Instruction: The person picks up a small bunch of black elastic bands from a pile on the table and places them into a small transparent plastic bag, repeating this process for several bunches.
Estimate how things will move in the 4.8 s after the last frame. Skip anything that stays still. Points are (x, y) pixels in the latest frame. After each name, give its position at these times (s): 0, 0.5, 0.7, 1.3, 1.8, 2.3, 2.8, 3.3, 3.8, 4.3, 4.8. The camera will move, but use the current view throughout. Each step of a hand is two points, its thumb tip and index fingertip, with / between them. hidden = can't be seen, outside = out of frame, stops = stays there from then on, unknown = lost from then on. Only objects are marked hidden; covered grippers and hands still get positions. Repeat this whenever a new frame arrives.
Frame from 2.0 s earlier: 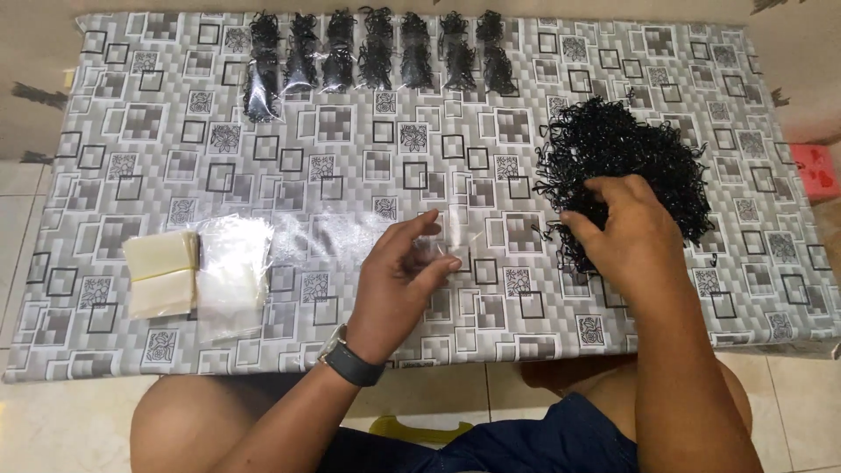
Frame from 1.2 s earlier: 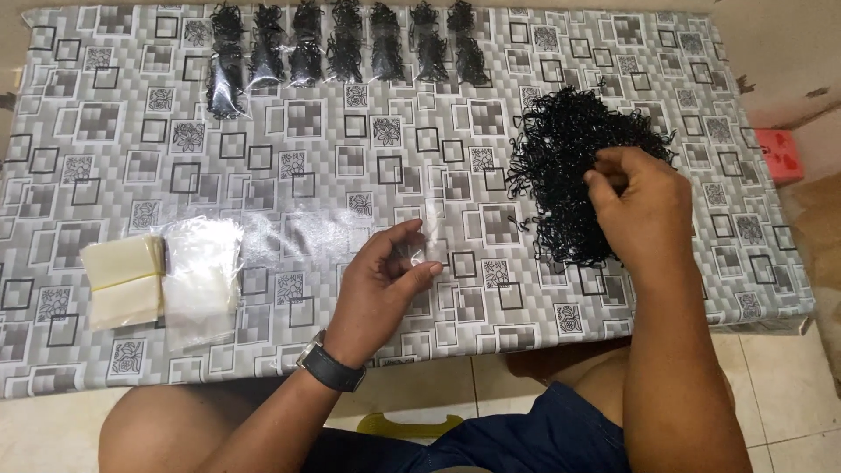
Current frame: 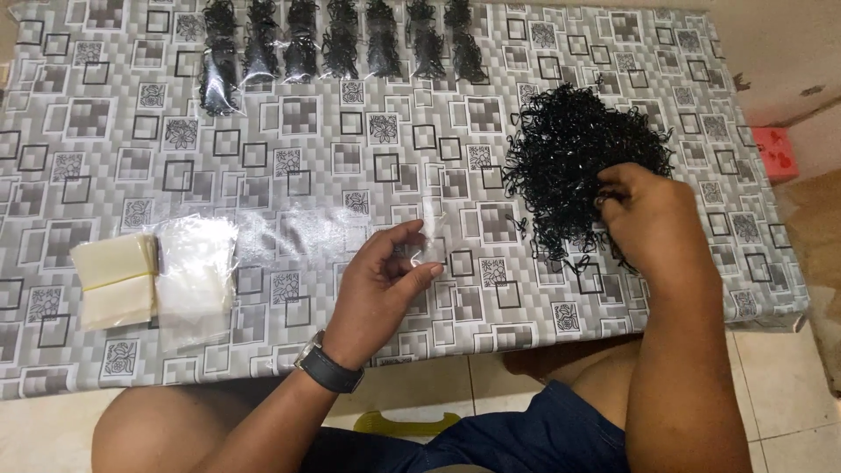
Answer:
small transparent plastic bag: (422, 251) (421, 252) (424, 253) (428, 252) (426, 252) (427, 252) (437, 253) (432, 259) (441, 260) stops
small bunch of black elastic bands: hidden (579, 194) (549, 192) (456, 233) (426, 252) (426, 252) (433, 256) hidden hidden hidden hidden
small bunch of black elastic bands: hidden hidden hidden hidden hidden hidden hidden hidden (557, 198) (475, 240) (469, 233)
left hand: (435, 270)/(422, 223) (438, 273)/(423, 222) (442, 274)/(426, 223) (445, 273)/(426, 224) (439, 266)/(417, 216) (440, 269)/(418, 216) (449, 272)/(427, 220) (447, 274)/(426, 221) (455, 278)/(434, 226) stops
right hand: (604, 205)/(596, 179) (580, 202)/(575, 194) (550, 199)/(554, 183) (463, 230)/(461, 215) (473, 223)/(462, 209) (523, 206)/(518, 198) (487, 219)/(477, 201) (566, 198)/(562, 187) (557, 193)/(557, 182) (488, 237)/(478, 230) (485, 233)/(476, 224)

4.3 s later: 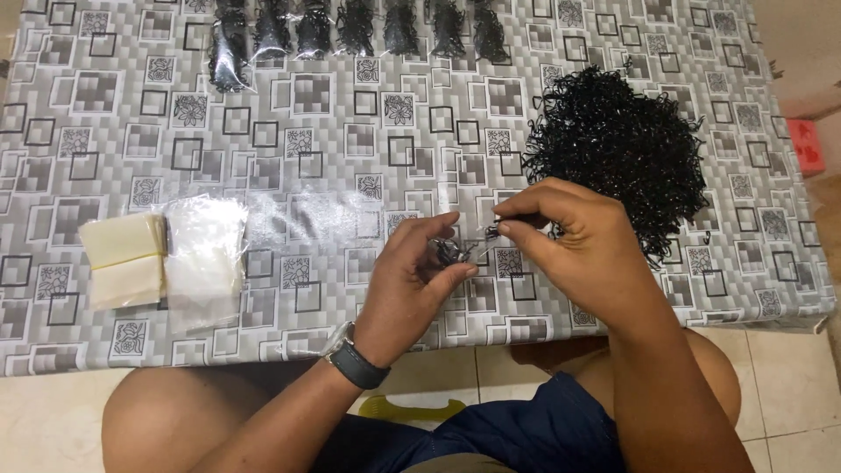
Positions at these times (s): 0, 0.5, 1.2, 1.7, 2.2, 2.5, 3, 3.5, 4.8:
small bunch of black elastic bands: (493, 230) (486, 222) (476, 238) hidden hidden hidden hidden hidden hidden
small bunch of black elastic bands: hidden hidden hidden hidden hidden (609, 177) (507, 211) (473, 229) hidden
left hand: (471, 270)/(453, 214) (473, 271)/(455, 215) (474, 270)/(453, 213) (468, 266)/(449, 207) (464, 266)/(446, 207) (465, 268)/(447, 210) (471, 271)/(449, 212) (470, 268)/(444, 209) (470, 276)/(464, 238)
right hand: (506, 227)/(496, 219) (504, 222)/(495, 213) (502, 216)/(491, 199) (514, 222)/(507, 194) (573, 194)/(590, 175) (606, 184)/(607, 168) (519, 219)/(516, 204) (493, 228)/(483, 210) (553, 193)/(551, 180)

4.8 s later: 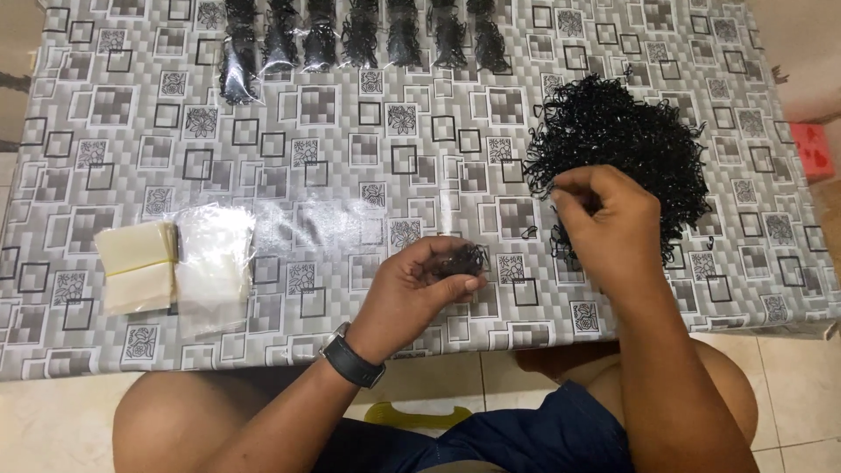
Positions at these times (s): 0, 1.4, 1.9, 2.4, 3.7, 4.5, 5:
small transparent plastic bag: (459, 261) (460, 264) (462, 267) (464, 266) (461, 266) (397, 211) (395, 202)
left hand: (475, 281)/(468, 245) (478, 277)/(477, 267) (479, 293)/(478, 261) (479, 294)/(479, 264) (476, 293)/(477, 262) (414, 237)/(408, 202) (411, 224)/(406, 198)
right hand: (556, 200)/(554, 187) (542, 215)/(538, 207) (584, 215)/(580, 207) (577, 264)/(583, 247) (624, 159)/(611, 149) (574, 180)/(594, 151) (620, 162)/(617, 126)

